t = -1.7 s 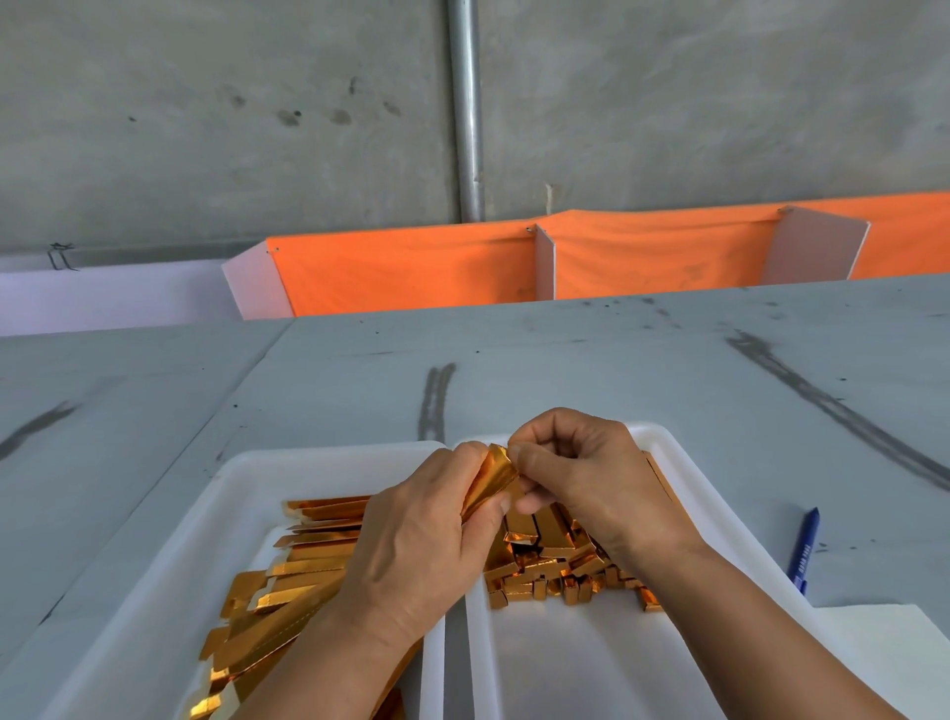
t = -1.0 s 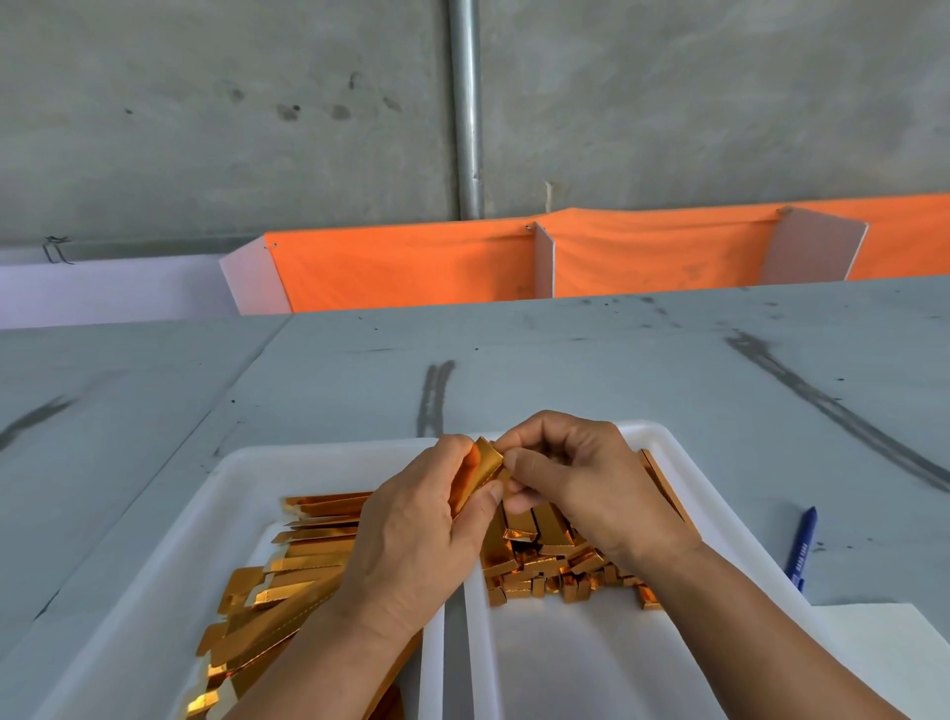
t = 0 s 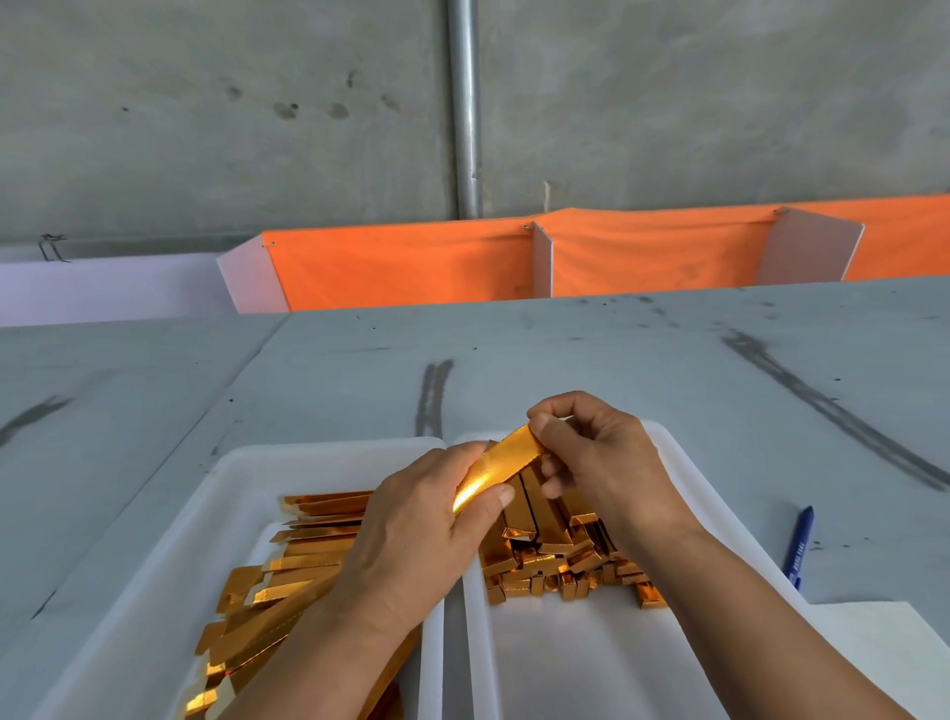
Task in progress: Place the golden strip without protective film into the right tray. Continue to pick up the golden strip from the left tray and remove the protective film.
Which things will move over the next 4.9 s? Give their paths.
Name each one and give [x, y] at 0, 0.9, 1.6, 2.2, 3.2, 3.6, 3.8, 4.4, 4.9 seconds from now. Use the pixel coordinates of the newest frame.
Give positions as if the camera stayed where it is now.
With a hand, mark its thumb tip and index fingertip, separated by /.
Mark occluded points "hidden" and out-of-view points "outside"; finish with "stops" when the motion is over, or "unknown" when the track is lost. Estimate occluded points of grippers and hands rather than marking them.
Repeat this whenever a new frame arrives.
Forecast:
golden strip box: [491, 469] [608, 481] hidden hidden hidden hidden hidden hidden hidden
golden strip box: hidden [350, 625] [413, 523] [473, 466] [475, 475] [463, 468] [465, 468] [479, 468] [489, 470]
left hand: [513, 483]/[500, 431] [406, 572]/[394, 542] [426, 428]/[447, 420] [505, 492]/[477, 460] [509, 488]/[479, 447] [502, 478]/[473, 450] [502, 481]/[475, 447] [516, 478]/[482, 465] [518, 481]/[486, 447]
right hand: [538, 414]/[528, 422] [592, 417]/[602, 377] [475, 463]/[466, 439] [512, 434]/[503, 413] [522, 426]/[520, 421] [501, 440]/[496, 439] [496, 448]/[491, 443] [504, 437]/[500, 458] [517, 432]/[493, 436]

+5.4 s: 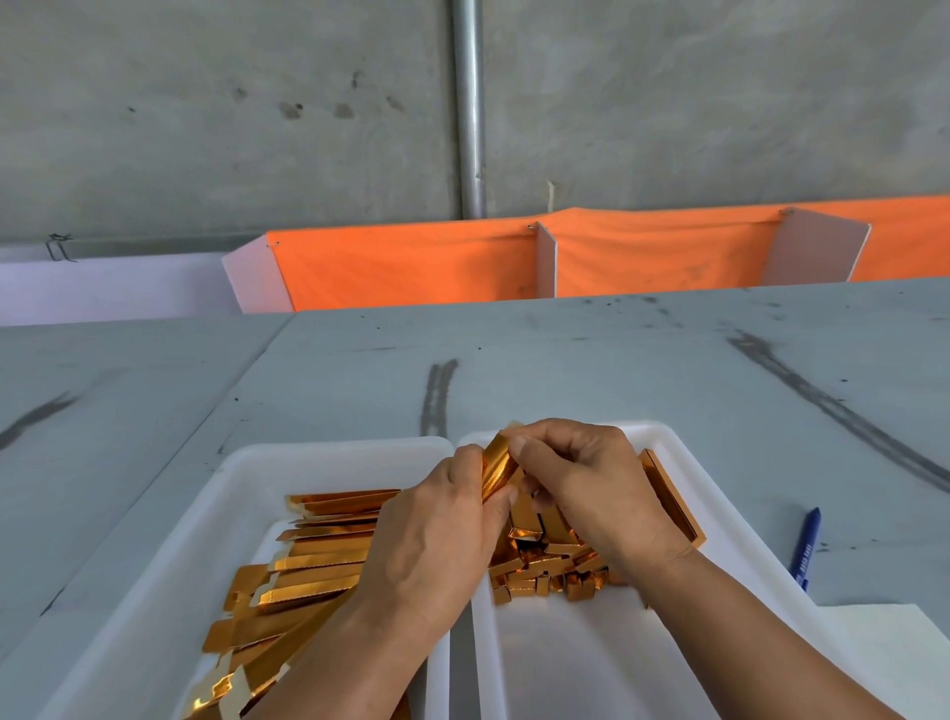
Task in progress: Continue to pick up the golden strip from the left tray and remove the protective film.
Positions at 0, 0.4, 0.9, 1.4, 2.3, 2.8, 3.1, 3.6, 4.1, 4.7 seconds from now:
left hand: [526, 480]/[494, 441] [524, 477]/[496, 443] [528, 483]/[503, 442] [538, 498]/[511, 437] [530, 490]/[500, 461] [532, 495]/[506, 469] [526, 492]/[498, 471] [522, 482]/[488, 454] [527, 486]/[504, 446] [531, 488]/[505, 457]
right hand: [512, 432]/[493, 440] [543, 409]/[518, 400] [515, 434]/[510, 444] [519, 446]/[518, 446] [520, 450]/[506, 446] [525, 454]/[513, 452] [517, 448]/[509, 449] [510, 450]/[494, 445] [507, 444]/[512, 461] [500, 452]/[501, 426]

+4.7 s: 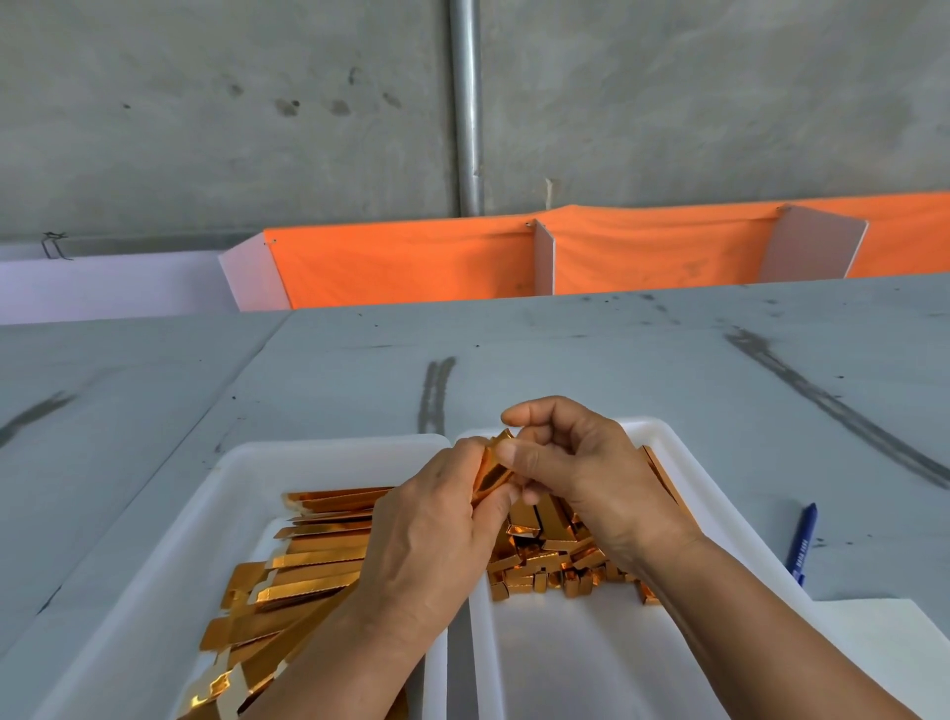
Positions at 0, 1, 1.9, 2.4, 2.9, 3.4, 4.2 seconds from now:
golden strip box: [490, 471] [491, 467] [486, 458] [487, 469] [462, 410] [452, 432] [482, 458]
left hand: [528, 484]/[503, 453] [531, 481]/[500, 460] [523, 477]/[495, 458] [523, 486]/[502, 440] [469, 427]/[462, 389] [494, 440]/[471, 420] [517, 477]/[487, 441]
right hand: [498, 449]/[499, 423] [500, 444]/[504, 429] [521, 445]/[512, 416] [504, 437]/[498, 413] [523, 431]/[505, 441] [517, 421]/[509, 420] [512, 437]/[496, 434]

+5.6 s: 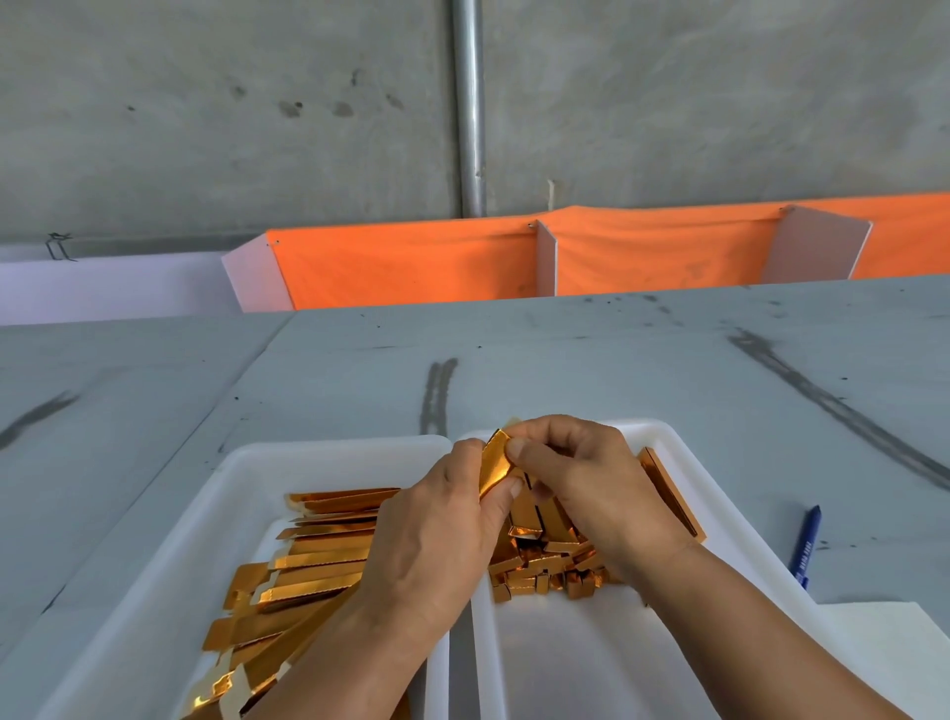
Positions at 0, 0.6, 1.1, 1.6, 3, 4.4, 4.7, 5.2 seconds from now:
golden strip box: [493, 465] [505, 463] [509, 466] [510, 470] [498, 465] [495, 455] [530, 459] [550, 468]
left hand: [527, 484]/[503, 439] [539, 489]/[507, 462] [547, 495]/[516, 468] [543, 492]/[514, 459] [533, 481]/[503, 448] [473, 444]/[495, 433] [482, 445]/[497, 412] [426, 586]/[411, 532]
right hand: [510, 434]/[493, 446] [522, 417]/[512, 434] [522, 428]/[522, 441] [520, 432]/[525, 440] [512, 436]/[518, 445] [521, 413]/[522, 417] [556, 415]/[545, 394] [580, 425]/[575, 383]

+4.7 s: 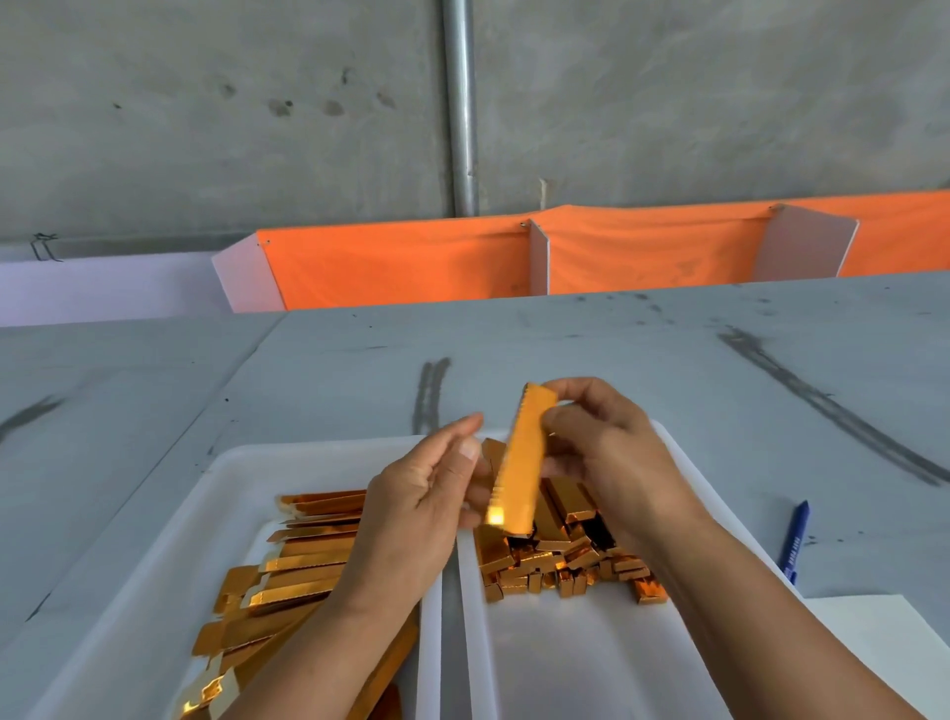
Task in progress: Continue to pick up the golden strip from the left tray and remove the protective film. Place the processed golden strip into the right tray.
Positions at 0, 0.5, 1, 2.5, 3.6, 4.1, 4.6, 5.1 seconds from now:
golden strip box: [521, 459] [542, 467] [542, 467] hidden hidden hidden hidden hidden
golden strip box: hidden [345, 640] [366, 538] [463, 464] [488, 472] [480, 471] [469, 469] [471, 468]
left hand: [473, 445]/[487, 412] [418, 587]/[403, 532] [377, 471]/[385, 480] [493, 478]/[460, 448] [519, 494]/[493, 454] [512, 491]/[486, 461] [503, 481]/[471, 434] [503, 474]/[478, 449]
right hand: [547, 414]/[536, 394] [571, 424]/[566, 382] [554, 413]/[547, 386] [505, 434]/[503, 441] [530, 424]/[520, 417] [533, 439]/[495, 434] [504, 446]/[473, 429] [497, 453]/[472, 437]

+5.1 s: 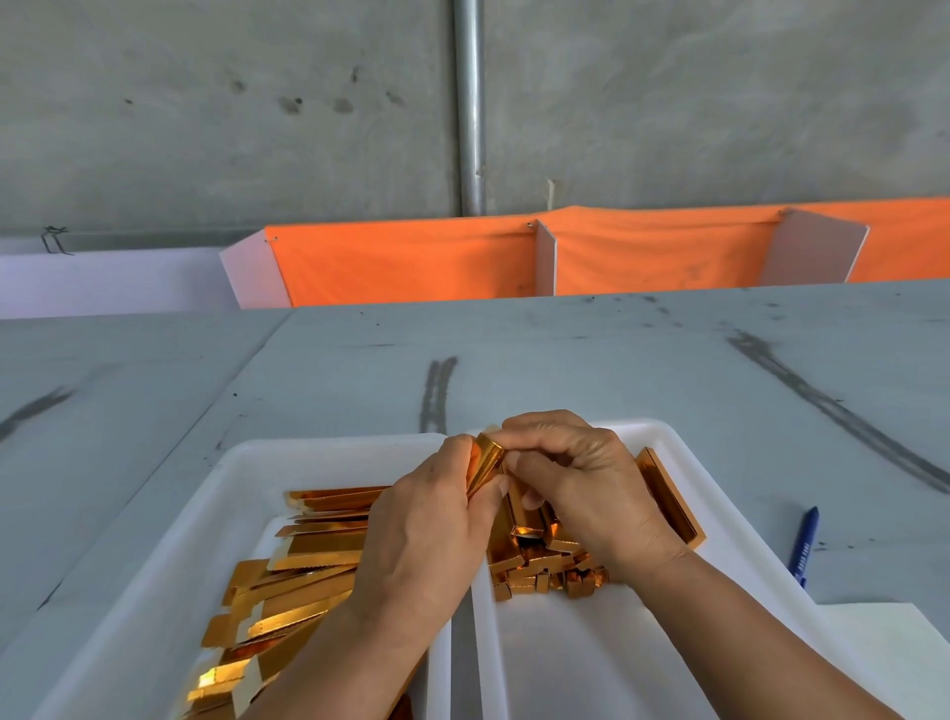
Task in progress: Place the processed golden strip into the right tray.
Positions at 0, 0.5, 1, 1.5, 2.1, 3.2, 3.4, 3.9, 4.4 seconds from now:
left hand: [515, 473]/[490, 448] [517, 470]/[490, 436] [520, 473]/[492, 436] [522, 473]/[492, 439] [530, 485]/[501, 438] [515, 473]/[491, 431] [523, 477]/[493, 443] [532, 486]/[508, 443] [531, 486]/[507, 445]
right hand: [509, 452]/[485, 436] [504, 445]/[486, 422] [505, 443]/[501, 417] [517, 425]/[507, 412] [516, 435]/[499, 438] [498, 446]/[485, 435] [551, 400]/[527, 398] [527, 422]/[507, 440] [505, 444]/[502, 440]

